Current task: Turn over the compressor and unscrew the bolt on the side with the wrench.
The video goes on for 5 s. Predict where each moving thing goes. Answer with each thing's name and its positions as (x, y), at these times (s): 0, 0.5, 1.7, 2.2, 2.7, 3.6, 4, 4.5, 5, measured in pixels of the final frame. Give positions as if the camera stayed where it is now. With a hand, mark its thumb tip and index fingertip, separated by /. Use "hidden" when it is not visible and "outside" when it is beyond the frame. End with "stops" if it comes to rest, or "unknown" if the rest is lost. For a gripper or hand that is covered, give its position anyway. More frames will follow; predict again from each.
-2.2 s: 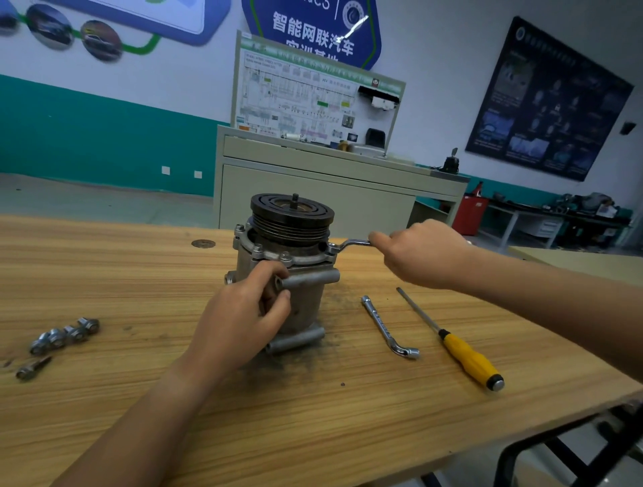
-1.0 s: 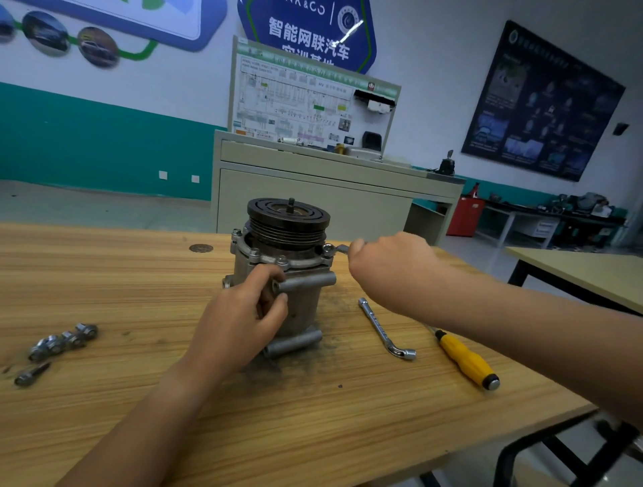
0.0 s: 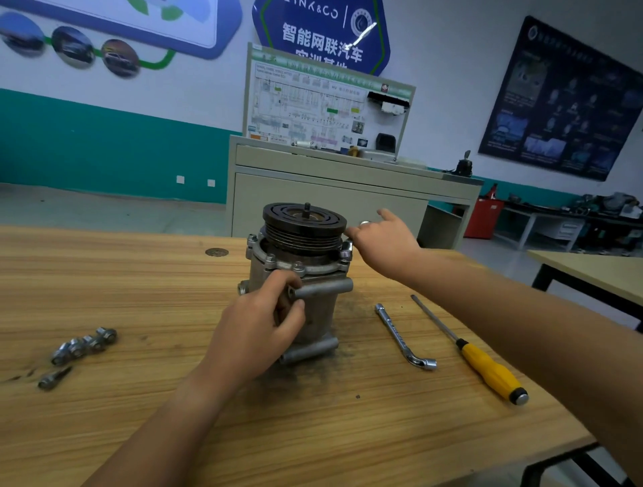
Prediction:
silver offset ring wrench: (350, 240) (385, 248) (352, 237) (384, 263) (377, 257) (385, 256) (368, 255) (351, 244) (384, 249)
left hand: (302, 303)/(304, 290) (301, 305)/(303, 289) (303, 307)/(309, 290) (306, 311)/(313, 288) (306, 310)/(305, 281) (306, 310)/(308, 287) (306, 310)/(307, 284) (305, 309)/(317, 287) (304, 309)/(315, 287)
right hand: (363, 239)/(347, 226) (387, 251)/(384, 252) (359, 231)/(346, 220) (387, 269)/(375, 253) (388, 272)/(367, 246) (394, 256)/(362, 255) (366, 265)/(358, 249) (359, 237)/(343, 229) (377, 252)/(363, 231)

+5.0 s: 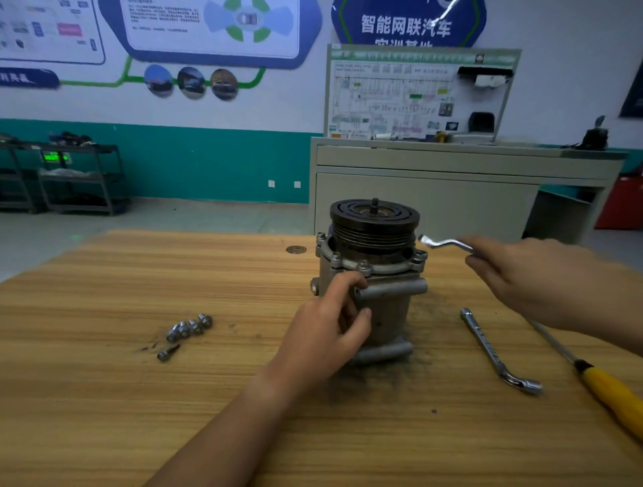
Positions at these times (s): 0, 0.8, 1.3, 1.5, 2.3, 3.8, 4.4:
silver offset ring wrench: (465, 247) (462, 256) (451, 253) (450, 254) (428, 239) (446, 243) (463, 243)
right hand: (455, 250)/(439, 227) (456, 259)/(461, 264) (456, 255)/(451, 253) (459, 264)/(456, 267) (432, 230)/(411, 219) (470, 244)/(454, 236) (466, 257)/(454, 235)

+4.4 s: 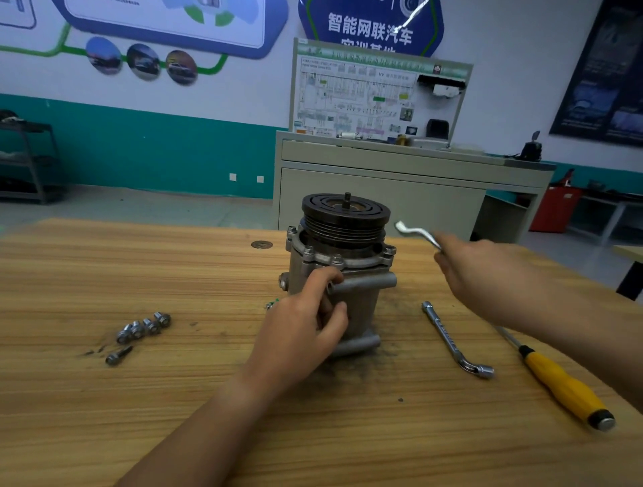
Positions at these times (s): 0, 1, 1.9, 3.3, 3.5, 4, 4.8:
silver offset ring wrench: (429, 238) (397, 235) (404, 243) (427, 248) (420, 248) (424, 252) (395, 235)
right hand: (431, 251)/(420, 230) (418, 241)/(399, 224) (439, 254)/(410, 227) (422, 253)/(425, 256) (440, 259)/(426, 248) (431, 259)/(428, 256) (406, 228)/(389, 216)

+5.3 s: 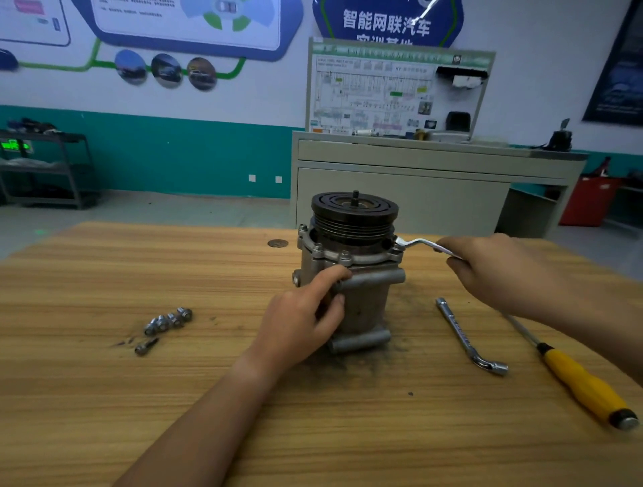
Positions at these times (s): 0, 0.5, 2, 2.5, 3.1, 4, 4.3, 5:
silver offset ring wrench: (441, 249) (422, 241) (401, 272) (426, 243) (424, 231) (436, 252) (413, 240) (413, 236)
right hand: (442, 250)/(428, 241) (432, 253)/(443, 250) (435, 277)/(413, 265) (441, 252)/(434, 251) (449, 233)/(429, 222) (446, 262)/(428, 245) (446, 254)/(430, 241) (442, 241)/(434, 241)

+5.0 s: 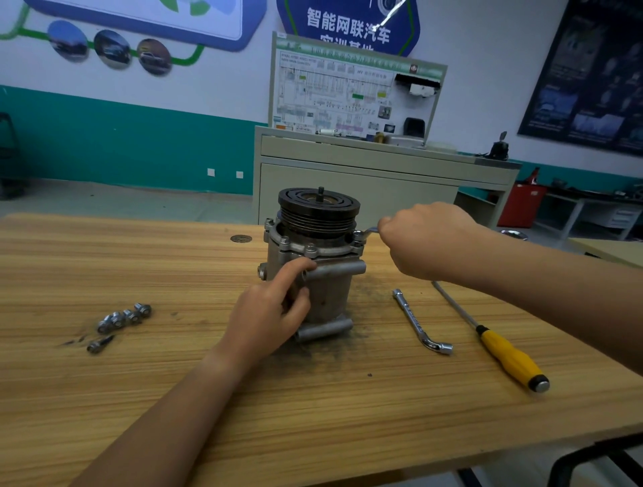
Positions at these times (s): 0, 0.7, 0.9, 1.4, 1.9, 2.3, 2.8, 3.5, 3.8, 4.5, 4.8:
silver offset ring wrench: (374, 230) (379, 233) (382, 228) (408, 172) (380, 235) (382, 230) (412, 189) (378, 234) (384, 227) (407, 223) (381, 232)
right hand: (399, 235)/(392, 236) (389, 249)/(396, 239) (402, 228)/(393, 224) (395, 192)/(395, 188) (405, 242)/(391, 236) (403, 230)/(394, 226) (400, 202)/(405, 204) (400, 245)/(394, 239) (404, 226)/(398, 223) (407, 229)/(400, 225) (411, 234)/(383, 220)

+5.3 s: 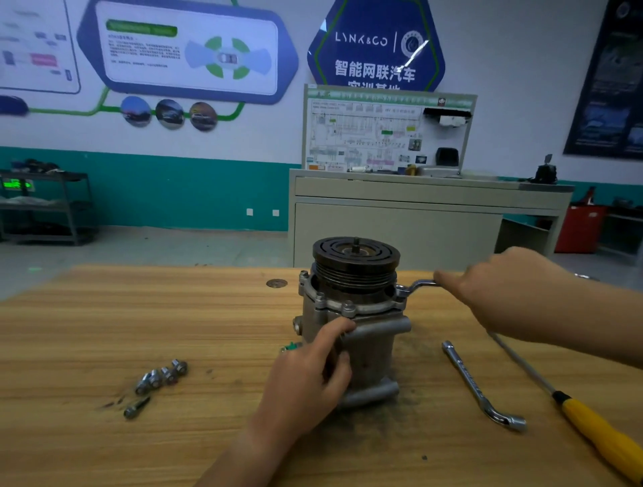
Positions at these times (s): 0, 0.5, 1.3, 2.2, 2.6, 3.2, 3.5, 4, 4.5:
silver offset ring wrench: (429, 283) (466, 220) (426, 290) (414, 275) (457, 237) (424, 288) (417, 274) (447, 260) (422, 289)
right hand: (461, 285)/(423, 258) (452, 234)/(451, 227) (439, 311)/(425, 286) (433, 269)/(415, 262) (448, 254)/(451, 257) (444, 299)/(441, 293) (432, 266)/(418, 263) (448, 275)/(439, 267) (459, 306)/(435, 292)

